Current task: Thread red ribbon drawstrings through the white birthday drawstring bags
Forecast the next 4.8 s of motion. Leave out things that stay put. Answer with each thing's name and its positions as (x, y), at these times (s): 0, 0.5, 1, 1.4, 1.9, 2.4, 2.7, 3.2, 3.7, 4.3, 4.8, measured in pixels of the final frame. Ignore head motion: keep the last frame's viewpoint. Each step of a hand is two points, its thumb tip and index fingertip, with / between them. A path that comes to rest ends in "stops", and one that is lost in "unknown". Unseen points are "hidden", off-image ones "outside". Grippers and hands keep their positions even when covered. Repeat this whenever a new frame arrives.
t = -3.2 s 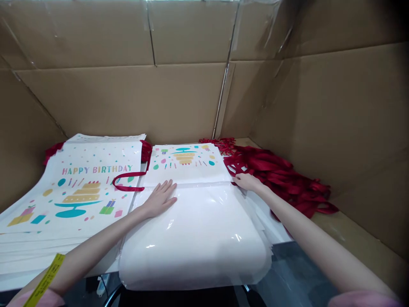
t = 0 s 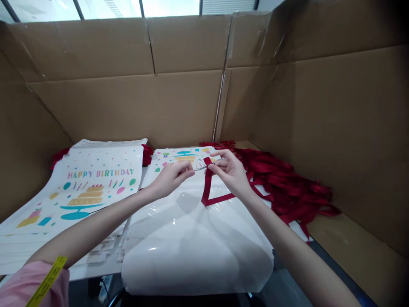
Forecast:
white birthday drawstring bag: (197, 232) (197, 232) (197, 232) (202, 231) (217, 223) (261, 199) (222, 253) (224, 221) (219, 210) (217, 208) (215, 207)
red ribbon: (206, 201) (196, 203) (207, 188) (194, 185) (166, 157) (89, 224) (95, 207) (114, 191) (126, 181) stops
thin metal threading wire: (150, 185) (122, 196) (109, 172) (81, 184) (25, 180) (18, 156) outside (27, 197) (63, 175) stops
left hand: (194, 171)/(189, 178) (193, 170)/(192, 172) (177, 148)/(174, 154) (154, 147)/(151, 152) (95, 139)/(96, 143) (31, 151)/(42, 154) (53, 167)/(55, 172) (103, 157)/(101, 163) (115, 155)/(113, 160) stops
right hand: (208, 165)/(209, 159) (195, 169)/(198, 171) (224, 178)/(230, 185) (239, 200)/(252, 203) (245, 126)/(251, 124) (156, 190)/(153, 186) (150, 211)/(161, 209) (156, 186)/(152, 186) (153, 190)/(150, 189) (152, 182)/(149, 185) (152, 183)/(150, 184)

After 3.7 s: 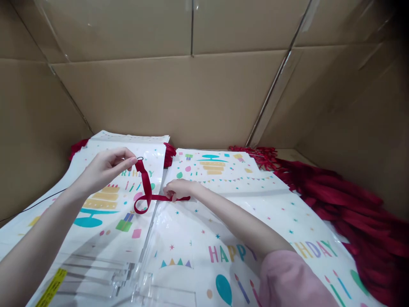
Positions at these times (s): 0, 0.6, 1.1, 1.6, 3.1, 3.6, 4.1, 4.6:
red ribbon: (148, 199) (149, 198) (149, 198) (164, 227) (165, 229) (166, 223) stops
thin metal threading wire: (67, 188) (68, 193) (69, 192) (117, 189) (144, 181) (133, 184) (136, 186) (139, 192)
left hand: (137, 161)/(134, 166) (138, 163)/(133, 169) (138, 164)/(133, 170) (178, 192)/(173, 196) (189, 198)/(184, 203) (192, 196)/(185, 197) (193, 196)/(186, 197) (185, 194)/(183, 197)
right hand: (174, 201)/(171, 199) (174, 192)/(170, 195) (174, 192)/(171, 194) (197, 207)/(196, 213) (193, 212)/(189, 207) (193, 212)/(194, 199) stops

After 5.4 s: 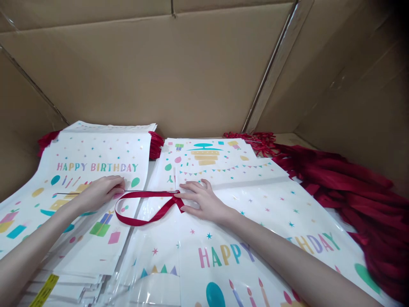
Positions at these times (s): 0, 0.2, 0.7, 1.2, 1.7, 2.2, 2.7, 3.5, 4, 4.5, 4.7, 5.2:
white birthday drawstring bag: (262, 252) (263, 252) (264, 252) (263, 252) (265, 252) (265, 253) (266, 252) (267, 253) (257, 261) (264, 265) (263, 265) (239, 269)
red ribbon: (141, 222) (141, 217) (150, 202) (152, 201) (163, 193) (171, 192) (177, 196) (178, 198) (165, 203) (170, 204) (170, 205) (151, 206)
thin metal threading wire: (125, 193) (131, 189) (153, 193) (152, 192) (159, 190) (168, 187) (177, 185) (178, 182) hidden hidden hidden hidden
left hand: (124, 187)/(120, 193) (128, 185)/(124, 191) (160, 187)/(157, 193) (132, 190)/(128, 191) (144, 186)/(145, 192) (161, 189)/(163, 191) (168, 187)/(174, 190) (174, 184)/(177, 185) (161, 207)/(164, 182) (161, 211)/(174, 194) (161, 214)/(171, 187) (157, 220)/(161, 177)
right hand: (181, 208)/(175, 197) (182, 207)/(174, 195) (182, 208)/(175, 194) (184, 208)/(175, 192) (183, 209)/(175, 193) (183, 209)/(176, 188) (184, 209)/(178, 184) (183, 208)/(180, 184) (166, 210)/(166, 182) (172, 212)/(176, 184) (171, 212)/(176, 185) (154, 211)/(161, 186)

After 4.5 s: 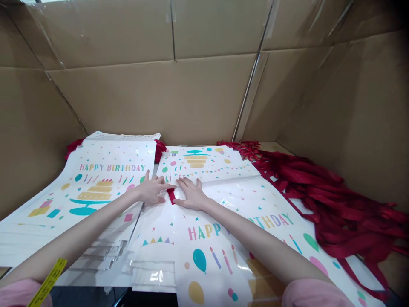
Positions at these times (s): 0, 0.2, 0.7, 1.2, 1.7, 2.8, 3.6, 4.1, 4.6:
white birthday drawstring bag: (242, 237) (241, 237) (223, 241) (221, 243) (220, 244) (210, 244) stops
red ribbon: (171, 195) (171, 195) (157, 195) (155, 194) (156, 195) (203, 185) stops
thin metal threading wire: hidden hidden hidden hidden hidden (255, 178) (267, 174) outside (207, 155)
left hand: (164, 200)/(175, 188) (164, 201)/(173, 182) (161, 205)/(165, 173) (160, 197)/(165, 175) (161, 199)/(165, 180) (156, 194)/(168, 187) (156, 195)/(168, 189) (156, 196)/(168, 181) (157, 197)/(163, 174)
right hand: (173, 200)/(176, 180) (172, 200)/(176, 182) (159, 199)/(164, 182) (155, 202)/(162, 182) (190, 206)/(190, 186) (253, 179)/(258, 184) (288, 166)/(292, 171) outside (259, 151)/(254, 153)

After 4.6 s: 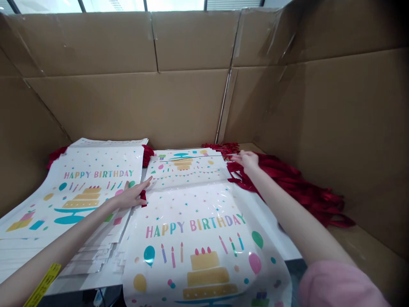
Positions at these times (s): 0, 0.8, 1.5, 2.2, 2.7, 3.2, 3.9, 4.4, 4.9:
thin metal threading wire: (192, 158) (183, 167) stops
left hand: (146, 200)/(152, 177) (148, 199)/(153, 180) (147, 198)/(154, 181) (148, 199)/(154, 182) (148, 198)/(154, 182) (147, 199)/(151, 177) (149, 201)/(150, 176) (148, 201)/(151, 177) (159, 180)/(161, 174)
right hand: (235, 152)/(232, 154) (231, 178)/(239, 180) (233, 176)/(240, 179) (237, 176)/(241, 177) (237, 177)/(241, 176) (236, 177)/(241, 176) (148, 201)/(142, 197) (194, 182)/(188, 175) (204, 173)/(204, 168)

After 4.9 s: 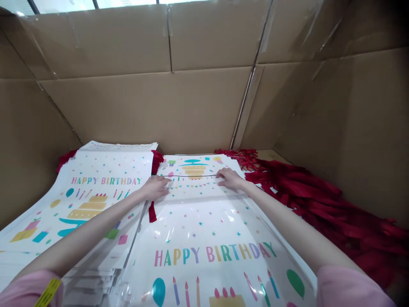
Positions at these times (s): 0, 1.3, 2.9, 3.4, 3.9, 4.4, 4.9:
white birthday drawstring bag: (216, 260) (224, 296) (221, 212) (102, 219) (70, 221) (104, 191) (105, 194)
red ribbon: (198, 199) (208, 213) (254, 56) (125, 105) (89, 119) (117, 150) (118, 151)
left hand: (168, 191)/(171, 184) (171, 202)/(181, 196) unknown
right hand: (219, 184)/(218, 179) (250, 192)/(244, 198) unknown

